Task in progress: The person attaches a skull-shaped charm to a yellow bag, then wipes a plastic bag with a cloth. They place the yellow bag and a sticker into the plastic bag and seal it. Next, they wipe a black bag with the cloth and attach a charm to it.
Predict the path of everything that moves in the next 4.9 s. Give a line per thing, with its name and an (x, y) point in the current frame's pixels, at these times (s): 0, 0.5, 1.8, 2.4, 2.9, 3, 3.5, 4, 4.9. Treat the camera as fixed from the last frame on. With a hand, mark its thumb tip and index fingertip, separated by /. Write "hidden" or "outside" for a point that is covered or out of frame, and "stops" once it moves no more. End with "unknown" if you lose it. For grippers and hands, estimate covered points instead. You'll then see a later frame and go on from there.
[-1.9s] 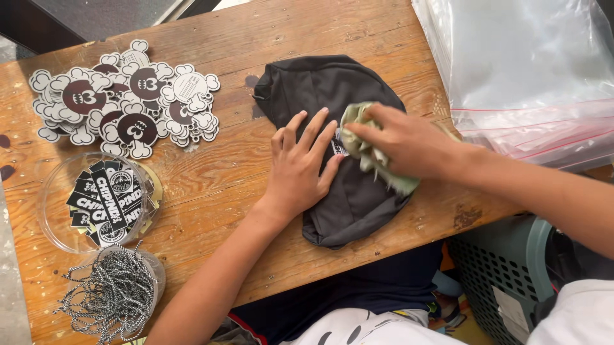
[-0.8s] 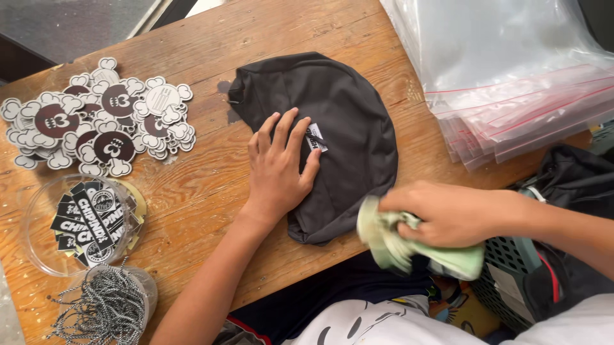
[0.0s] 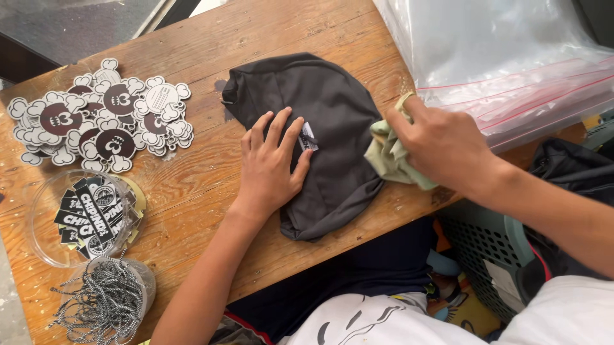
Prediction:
light green cloth: (393, 153) (398, 198) (426, 179) (367, 76) (362, 65) (367, 67) (369, 91) (415, 167) (314, 136)
left hand: (308, 152)/(302, 122) (381, 143)/(360, 149) (359, 111)/(349, 119) (308, 94)/(329, 73) (306, 96)/(333, 67) (309, 97)/(329, 79) (308, 86)/(322, 75) (326, 91)/(339, 62) (270, 152)/(269, 119)
right hand: (420, 144)/(394, 117) (380, 202)/(381, 178) (427, 176)/(411, 142) (345, 45)/(352, 30) (336, 37)/(338, 25) (340, 39)/(343, 24) (336, 68)/(320, 66) (413, 165)/(386, 152) (299, 162)/(310, 111)

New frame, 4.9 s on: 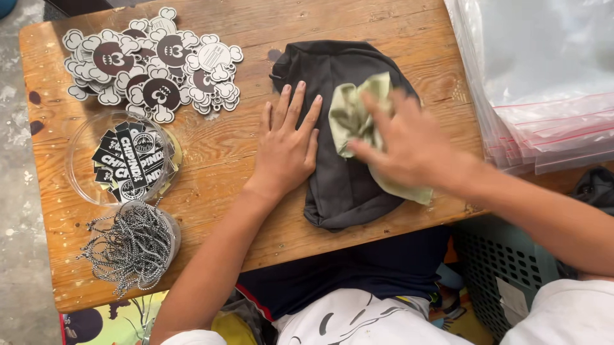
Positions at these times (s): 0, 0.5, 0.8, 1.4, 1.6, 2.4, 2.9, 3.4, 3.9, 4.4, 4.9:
black zippered bag: (341, 132) (341, 132) (341, 132) (353, 148) (376, 118) (362, 137) stops
light green cloth: (365, 125) (351, 165) (368, 220) (418, 161) (510, 64) (401, 38) (307, 106) (380, 177) (377, 104) (407, 116) (389, 166)
left hand: (316, 133)/(322, 99) (316, 134)/(322, 100) (315, 137)/(327, 104) (324, 153)/(340, 118) (303, 164)/(315, 166) (318, 141)/(310, 117) (311, 144)/(309, 123) (309, 142)/(311, 114) (351, 168)/(361, 135) (350, 165)/(359, 132) (340, 153)/(344, 114)
right hand: (346, 146)/(363, 99) (374, 176)/(343, 152) (393, 225)/(355, 212) (421, 170)/(429, 142) (494, 50)/(488, 39) (414, 49)/outside (325, 118)/(321, 110) (408, 191)/(382, 171) (400, 122)/(389, 96) (435, 125)/(415, 103) (403, 178)/(385, 146)

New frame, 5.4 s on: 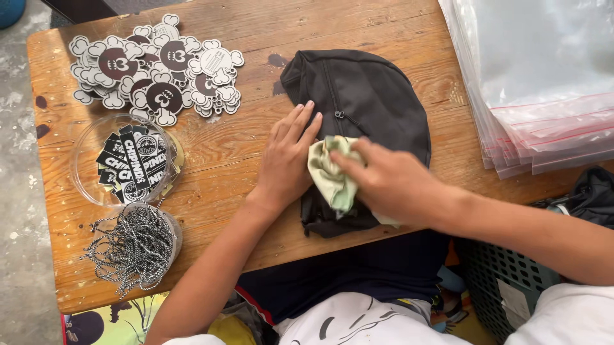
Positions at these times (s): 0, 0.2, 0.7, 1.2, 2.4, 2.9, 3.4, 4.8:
black zippered bag: (360, 132) (360, 132) (360, 132) (360, 132) (352, 107) (332, 128) (332, 136) (332, 136)
light green cloth: (336, 174) (340, 238) (352, 55) (486, 235) (382, 44) (417, 122) (557, 47) hidden
left hand: (319, 143)/(323, 115) (321, 144)/(319, 116) (335, 156)/(318, 116) (339, 158)/(320, 118) (256, 166)/(264, 138) (350, 180)/(362, 152) (346, 179)/(355, 153) (16, 259)/(82, 212)
right hand: (361, 180)/(332, 157) (362, 242)/(326, 227) (360, 45)/(341, 26) (447, 205)/(441, 203) (364, 60)/(363, 9) (382, 125)/(385, 105) (516, 47)/(555, 20) (160, 256)/(152, 263)

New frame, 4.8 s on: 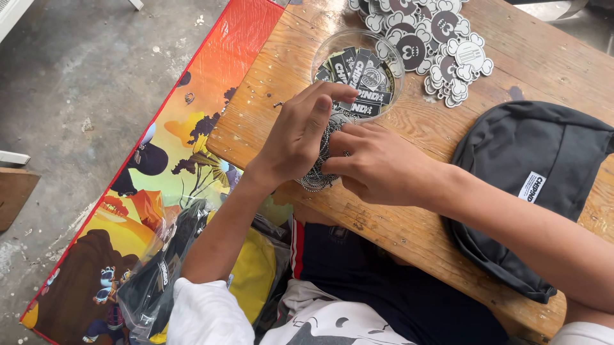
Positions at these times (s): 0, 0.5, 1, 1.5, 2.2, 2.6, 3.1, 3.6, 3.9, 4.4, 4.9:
skull-shaped charm: (469, 55) (469, 55) (469, 55) (469, 55) (469, 55) (480, 56) outside (597, 242) (570, 223) (598, 227) (570, 218)
metal ball chain: hidden hidden hidden (459, 33) hidden hidden outside outside outside outside outside
left hand: (320, 97)/(359, 97) (327, 96)/(365, 94) (328, 96)/(360, 91) (403, 90)/(418, 91) (456, 31)/(428, 58) (485, 36)/(468, 45) outside outside/(603, 236) (586, 209)/(562, 202) (605, 221)/(602, 228) (569, 226)/(554, 222)
right hand: (340, 172)/(333, 172) (317, 189)/(318, 180) (342, 150)/(343, 143) (530, 12)/(525, 13) (452, 57)/(488, 49) (452, 74)/(504, 75) (577, 200)/outside outside outside outside (600, 254)/(598, 248)

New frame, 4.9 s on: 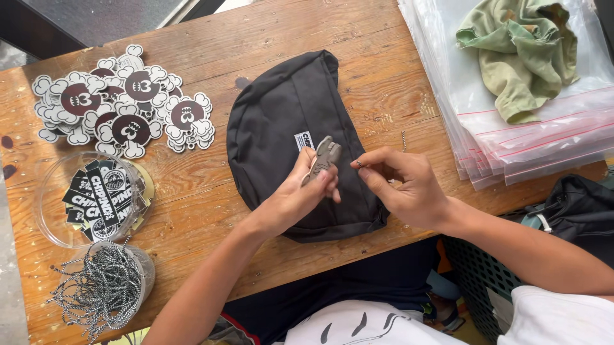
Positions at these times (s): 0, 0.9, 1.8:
skull-shaped charm: (322, 161) (337, 192) (334, 189)
metal ball chain: (402, 146) (399, 154) (389, 174)
left hand: (321, 172)/(321, 171) (345, 187)/(332, 194) (332, 186)/(325, 178)
right hand: (363, 168)/(356, 166) (360, 180)/(351, 182) (360, 181)/(365, 162)

